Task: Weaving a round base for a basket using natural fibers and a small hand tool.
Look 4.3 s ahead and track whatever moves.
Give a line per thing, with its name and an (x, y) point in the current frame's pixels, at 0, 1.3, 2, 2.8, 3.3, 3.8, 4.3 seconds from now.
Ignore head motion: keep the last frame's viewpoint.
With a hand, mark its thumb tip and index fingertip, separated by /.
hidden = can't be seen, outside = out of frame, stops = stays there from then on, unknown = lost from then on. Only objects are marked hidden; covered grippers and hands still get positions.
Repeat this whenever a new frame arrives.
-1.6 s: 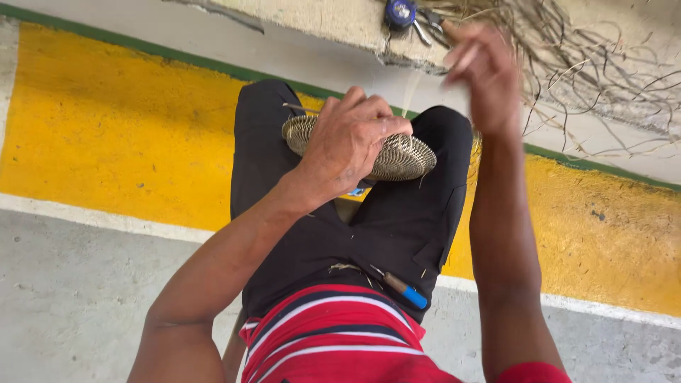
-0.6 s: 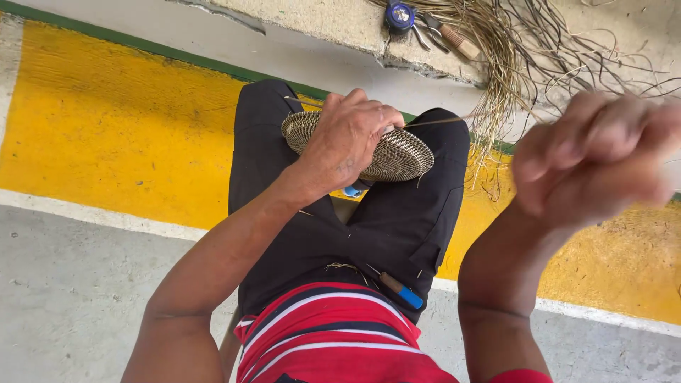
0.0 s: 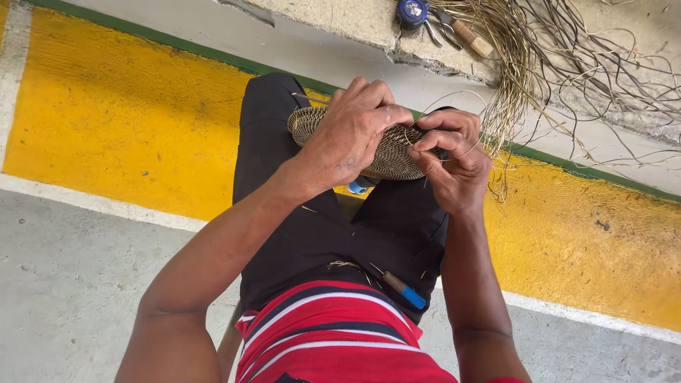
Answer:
round woven basket base: (365, 144) (372, 147) (368, 145) (363, 145) (363, 146) (361, 146) (378, 155)
pale fiber weaving strand: (458, 94) (474, 95) (464, 93) (451, 92) (449, 97) (447, 102) (416, 192)
left hand: (387, 128)/(410, 119) (393, 137)/(414, 131) (391, 123)/(402, 114) (384, 130)/(407, 121) (383, 127)/(406, 118) (384, 130)/(406, 118) (380, 149)/(412, 144)
right hand: (407, 153)/(420, 147) (416, 116)/(405, 103) (568, 29)/(537, 50) (412, 138)/(417, 138) (405, 136)/(411, 132) (403, 137)/(408, 132) (404, 143)/(395, 129)

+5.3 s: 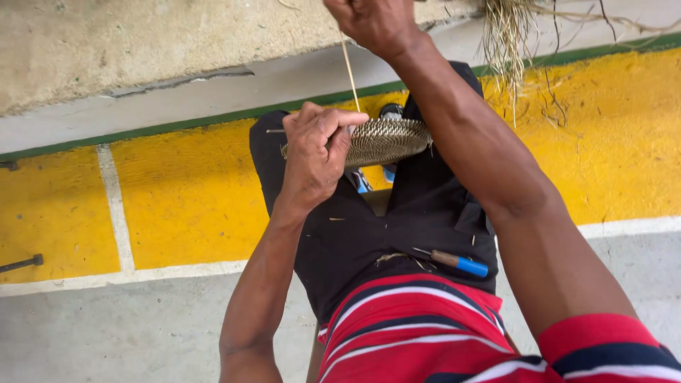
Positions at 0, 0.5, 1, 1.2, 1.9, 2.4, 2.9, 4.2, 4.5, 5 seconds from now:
round woven basket base: (362, 143) (360, 148) (350, 152) (348, 154) (348, 154) (353, 165) (357, 173) (359, 186) (355, 192) (351, 187)
pale fiber weaving strand: (381, 113) (360, 72) (390, 75) (393, 75) (396, 83) (405, 154) (392, 206) (400, 117) (396, 126) (372, 156)
left hand: (353, 131)/(364, 121) (350, 130)/(364, 114) (344, 135)/(363, 114) (346, 136)/(362, 114) (350, 132)/(363, 112) (354, 158)/(364, 135) (355, 183)/(370, 160) (345, 221)/(336, 210) (351, 229)/(340, 215) (360, 208)/(365, 195)

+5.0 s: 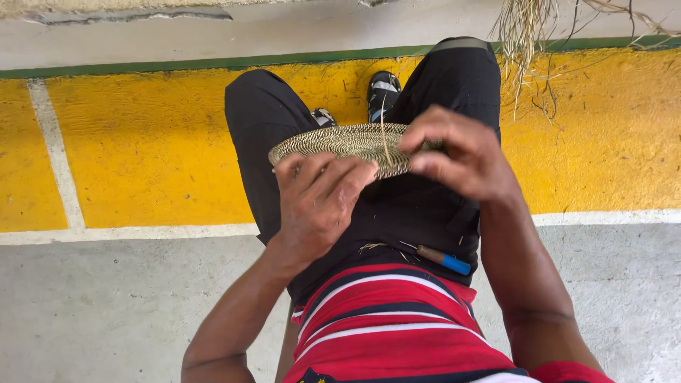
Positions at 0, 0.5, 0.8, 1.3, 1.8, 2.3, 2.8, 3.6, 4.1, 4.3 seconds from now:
round woven basket base: (356, 152) (358, 122) (353, 111) (349, 112) (348, 115) (360, 122) (359, 115) (355, 107) stops
pale fiber weaving strand: (384, 117) (435, 57) (472, 65) (446, 56) (436, 74) (400, 150) (362, 70) (435, 44) (401, 48) (401, 58)
left hand: (365, 179)/(374, 165) (368, 118)/(380, 97) (367, 89)/(395, 66) (359, 91)/(390, 63) (360, 100)/(390, 77) (354, 120)/(393, 107) (351, 103)/(387, 88) (351, 90)/(363, 72) stops
right hand: (411, 155)/(405, 143) (427, 80)/(422, 100) (488, 144)/(477, 134) (403, 96)/(407, 97) (398, 97)/(400, 84) (383, 94)/(374, 87) (349, 19)/(363, 34) (418, 18)/(410, 24) (384, 96)/(388, 88) (379, 93)/(386, 88)

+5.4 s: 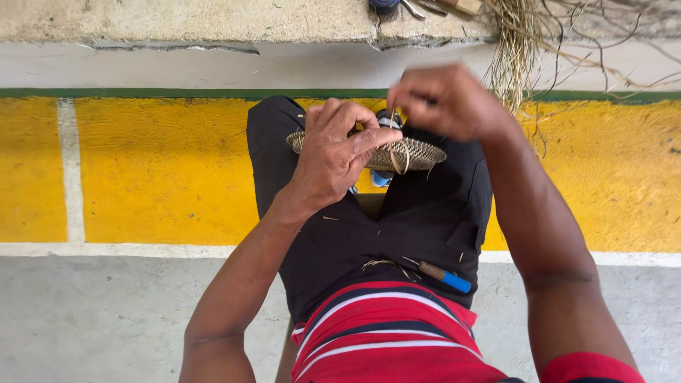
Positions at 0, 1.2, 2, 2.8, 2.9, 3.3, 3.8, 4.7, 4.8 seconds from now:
round woven basket base: (367, 150) (378, 146) (368, 145) (366, 145) (366, 145) (361, 148) (370, 165) (377, 160) (374, 158)
pale fiber weaving strand: (397, 152) (414, 83) (416, 117) (412, 114) (414, 117) (408, 126) (381, 200) (355, 121) (354, 120)
left hand: (376, 143)/(400, 132) (374, 131)/(390, 119) (378, 131)/(393, 120) (381, 126)/(390, 114) (382, 126)/(392, 114) (376, 134)/(386, 121) (367, 175)/(382, 162) (364, 166)/(374, 155) (364, 165)/(376, 153)
right hand: (405, 101)/(399, 99) (431, 155)/(433, 130) (394, 139)/(401, 133) (392, 137)/(400, 128) (394, 137)/(401, 129) (394, 137)/(402, 128) (385, 168)/(378, 157) (363, 65)/(377, 79) (357, 64)/(373, 76)

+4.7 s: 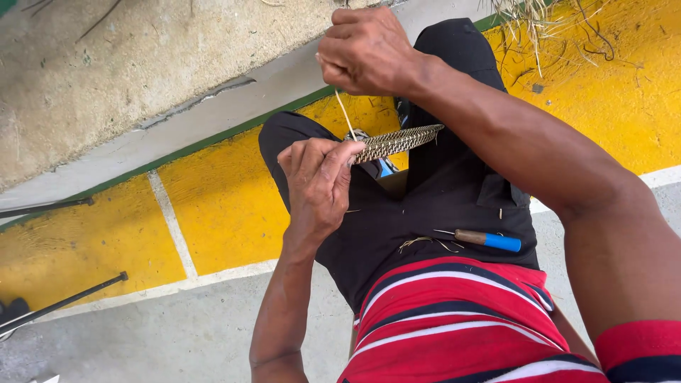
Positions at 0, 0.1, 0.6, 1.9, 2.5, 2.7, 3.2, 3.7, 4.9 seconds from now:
round woven basket base: (366, 148) (363, 147) (362, 155) (352, 168) (349, 167) (345, 163) (341, 151) (340, 144) (359, 148)
awl with blue and wood handle: (483, 239) (483, 239) (483, 239) (483, 239) (483, 239) (483, 239) (483, 239) hidden (421, 176)
pale fiber weaving strand: (344, 111) (343, 110) (359, 85) (370, 97) (370, 106) (389, 81) (398, 90) (343, 81) (362, 78)
left hand: (355, 158)/(361, 145) (356, 157)/(362, 142) (343, 183)/(334, 171) (368, 186)/(333, 196) (360, 165)/(359, 154) (359, 158)/(359, 149) (352, 124)/(370, 104) (338, 127)/(340, 114) (376, 156)/(356, 144)
right hand: (333, 52)/(352, 61) (326, 53)/(346, 60) (400, 165)/(398, 145) (392, 177)/(400, 166) (381, 129)/(384, 135) (385, 120)/(397, 136) (417, 159)/(421, 141) (466, 263)/(460, 242) (404, 180)/(392, 152)

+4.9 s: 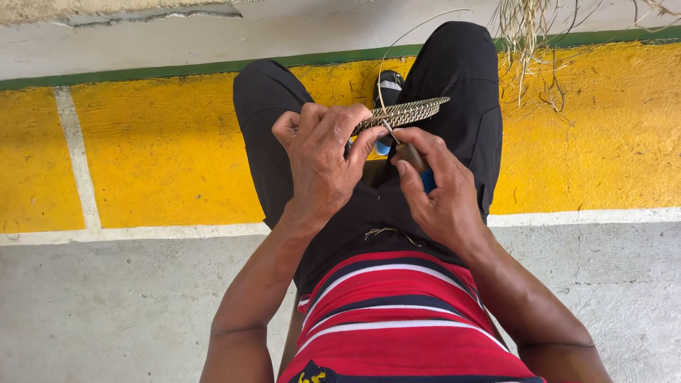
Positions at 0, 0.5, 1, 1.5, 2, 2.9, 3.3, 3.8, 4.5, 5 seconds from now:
round woven basket base: (369, 118) (370, 118) (366, 120) (367, 121) (368, 118) (367, 115) (369, 118) (368, 110) (361, 79) (370, 117)
awl with blue and wood handle: (417, 165) (411, 170) (411, 164) (406, 161) (404, 152) (397, 150) (395, 154) (389, 152) (411, 196) (422, 248)
pale fiber weaving strand: (396, 43) (403, 50) (388, 44) (379, 42) (382, 45) (387, 69) (388, 55) (377, 43) (382, 19) (413, 52)
left hand: (383, 132)/(369, 113) (384, 141)/(374, 126) (383, 134)/(365, 115) (383, 134)/(359, 113) (381, 130)/(362, 110) (378, 130)/(359, 113) (380, 127)/(356, 110) (376, 128)/(357, 103) (379, 87)/(362, 54) (384, 114)/(374, 85)
right hand: (403, 164)/(401, 132) (397, 170)/(399, 138) (397, 168)/(392, 127) (396, 165)/(390, 126) (397, 161)/(390, 123) (390, 157)/(385, 120) (386, 160)/(377, 120) (385, 159)/(370, 119) (404, 207)/(392, 172) (443, 189)/(444, 178)

